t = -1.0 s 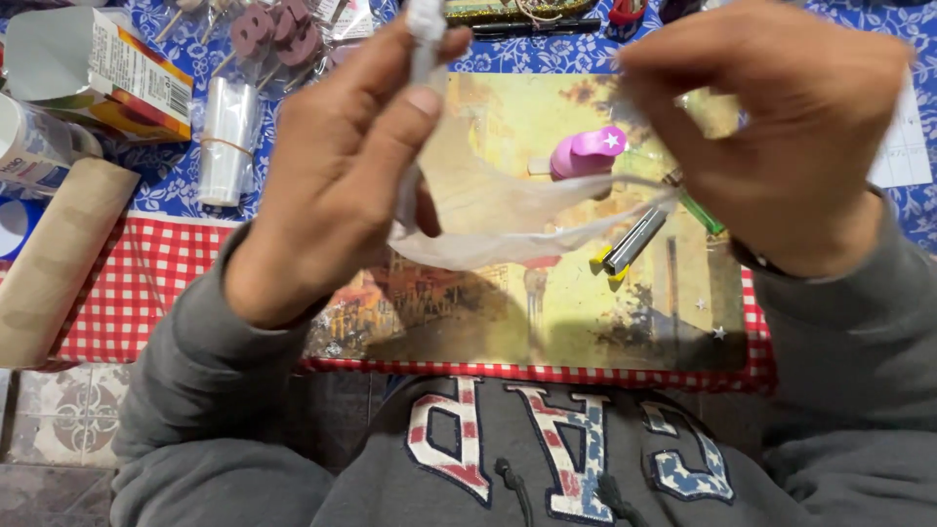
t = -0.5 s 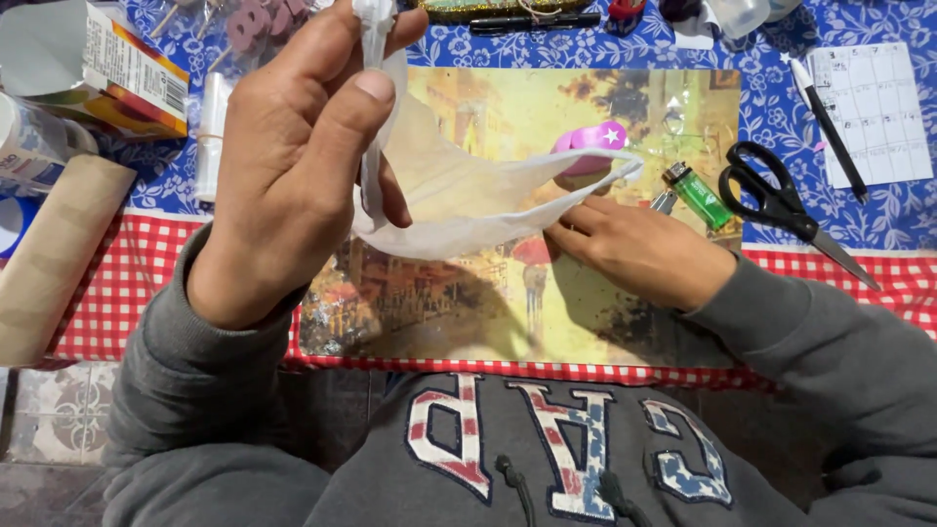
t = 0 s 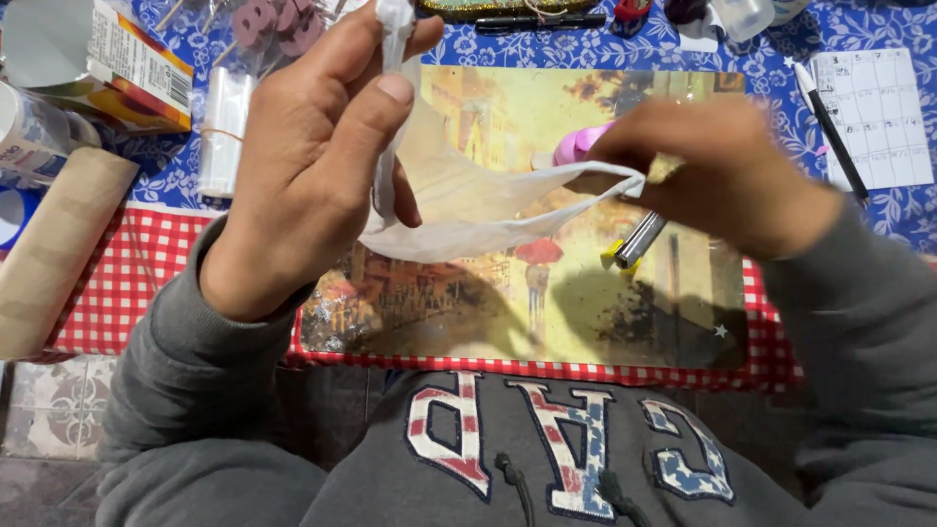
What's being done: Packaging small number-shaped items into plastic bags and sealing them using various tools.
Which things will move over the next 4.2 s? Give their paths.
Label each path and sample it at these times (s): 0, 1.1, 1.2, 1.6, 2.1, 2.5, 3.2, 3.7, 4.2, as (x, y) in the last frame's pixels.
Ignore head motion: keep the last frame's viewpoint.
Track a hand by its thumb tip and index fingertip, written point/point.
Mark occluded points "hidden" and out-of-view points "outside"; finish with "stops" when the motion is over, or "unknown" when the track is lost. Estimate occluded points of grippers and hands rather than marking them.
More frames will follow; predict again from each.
translucent white plastic bag: (461, 193) (451, 212) (389, 190) (335, 208) (413, 237) (488, 226) (615, 289) (529, 205) (577, 216)
left hand: (394, 84)/(420, 5) (375, 105)/(419, 54) (266, 85)/(328, 41) (156, 29)/(210, 11) (344, 119)/(356, 25) (443, 196)/(443, 91) (623, 147)/(632, 75) (713, 288)/(701, 269) (560, 126)/(518, 51)
right hand: (603, 189)/(591, 152) (543, 140)/(527, 109) (554, 149)/(548, 118) (496, 268)/(478, 225) (527, 280)/(530, 204) (578, 252)/(532, 178) (576, 214)/(551, 205) (551, 179)/(526, 185) (559, 191)/(559, 195)

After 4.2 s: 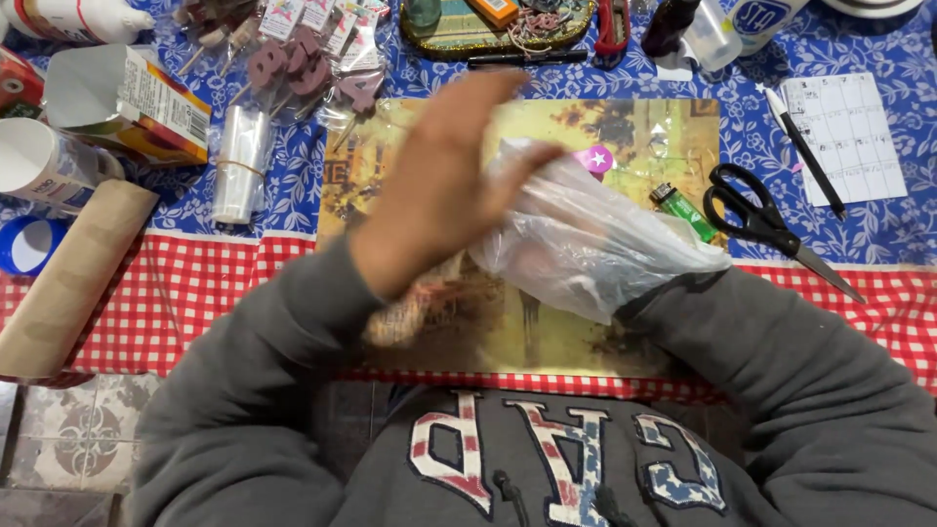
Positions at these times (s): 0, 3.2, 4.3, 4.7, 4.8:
translucent white plastic bag: (578, 237) (361, 123) (451, 172) stops
left hand: (559, 157)/(518, 89) (300, 134)/(279, 85) (422, 375)/(419, 389) (453, 328)/(487, 326) (460, 341)/(490, 337)
right hand: (560, 213)/(560, 217) (534, 255)/(531, 214) (481, 337)/(454, 270) (543, 304)/(564, 232) (526, 299)/(546, 225)

